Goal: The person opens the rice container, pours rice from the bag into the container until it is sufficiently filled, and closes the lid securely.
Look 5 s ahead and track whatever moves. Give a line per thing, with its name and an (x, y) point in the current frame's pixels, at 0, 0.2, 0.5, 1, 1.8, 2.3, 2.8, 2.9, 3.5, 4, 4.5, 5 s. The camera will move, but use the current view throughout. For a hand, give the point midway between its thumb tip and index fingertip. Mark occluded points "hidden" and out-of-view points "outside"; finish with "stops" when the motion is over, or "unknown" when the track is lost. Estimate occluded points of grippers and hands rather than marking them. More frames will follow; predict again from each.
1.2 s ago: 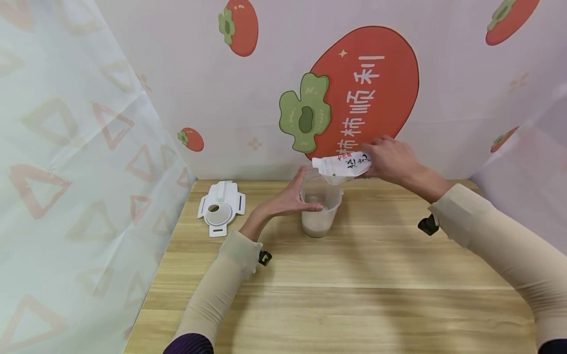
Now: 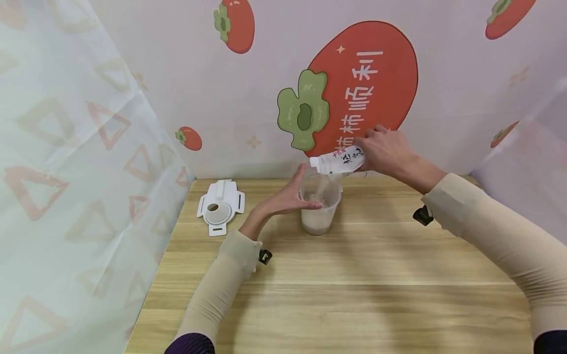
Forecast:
right hand: (355, 159) (356, 159) (357, 159) (357, 158) (353, 154) (352, 154) (351, 152) (350, 152) (350, 153) (350, 149) stops

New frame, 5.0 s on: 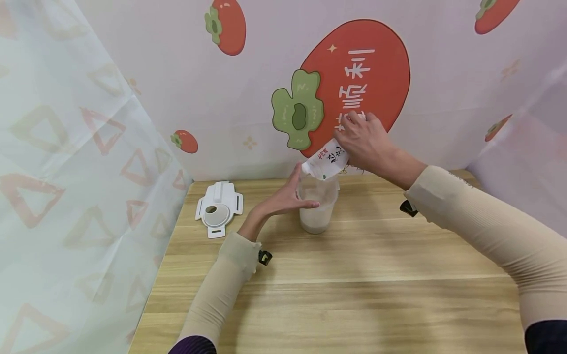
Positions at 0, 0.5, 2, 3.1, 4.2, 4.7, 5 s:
white printed rice bag: (335, 154) (335, 156) (331, 159) (340, 157) (351, 165) (354, 169) (359, 169)
right hand: (344, 145) (343, 145) (342, 147) (347, 155) (347, 165) (348, 169) (353, 172)

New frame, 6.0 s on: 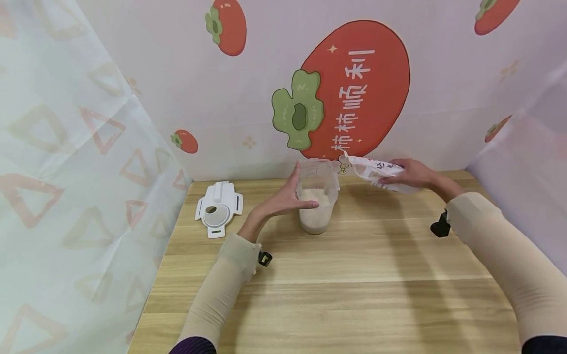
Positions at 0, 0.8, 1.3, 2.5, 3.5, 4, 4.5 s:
white printed rice bag: (383, 173) (396, 181) (401, 188) (403, 194) (409, 197) stops
right hand: (384, 176) (399, 184) (406, 191) (412, 195) (414, 187) (404, 180) (388, 180)

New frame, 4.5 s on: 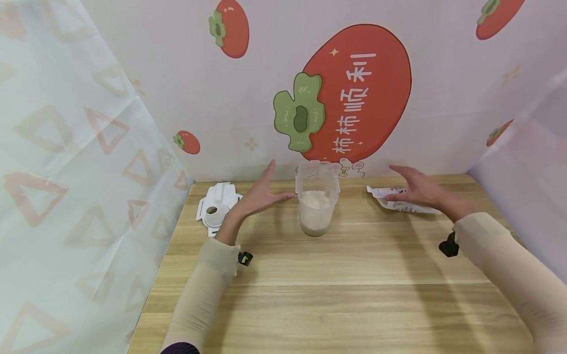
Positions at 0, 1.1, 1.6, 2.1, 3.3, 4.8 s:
left hand: (283, 176) (228, 166) (213, 168) (212, 178) (219, 191) (220, 191)
right hand: (388, 183) (354, 196) (346, 199) (339, 202) (326, 201) (324, 200)

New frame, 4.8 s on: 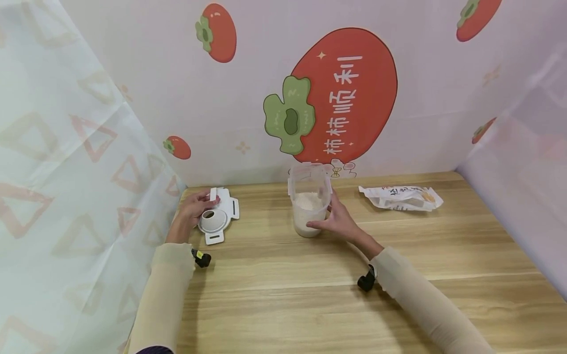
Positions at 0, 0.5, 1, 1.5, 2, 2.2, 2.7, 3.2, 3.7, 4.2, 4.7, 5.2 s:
white container lid with measuring cup: (217, 214) (221, 211) (233, 202) (249, 193) (263, 183) (270, 181) (289, 179) (304, 182) (311, 184) stops
left hand: (212, 196) (216, 191) (227, 181) (242, 170) (256, 160) (264, 158) (285, 157) (302, 159) (309, 162) (315, 165) stops

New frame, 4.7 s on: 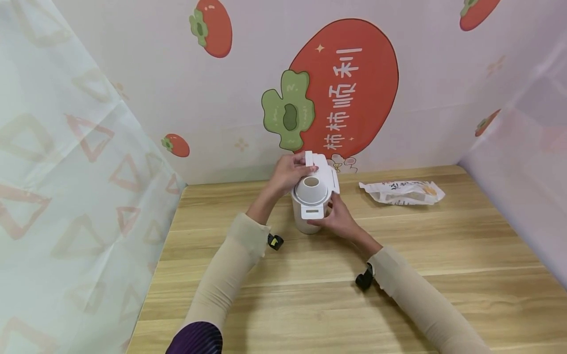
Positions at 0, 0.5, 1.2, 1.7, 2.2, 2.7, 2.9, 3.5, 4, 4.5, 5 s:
left hand: (315, 161) (316, 162) (309, 159) (296, 156) (293, 177) (295, 181) stops
right hand: (314, 202) (313, 202) (318, 204) (336, 195) (338, 183) (331, 182) stops

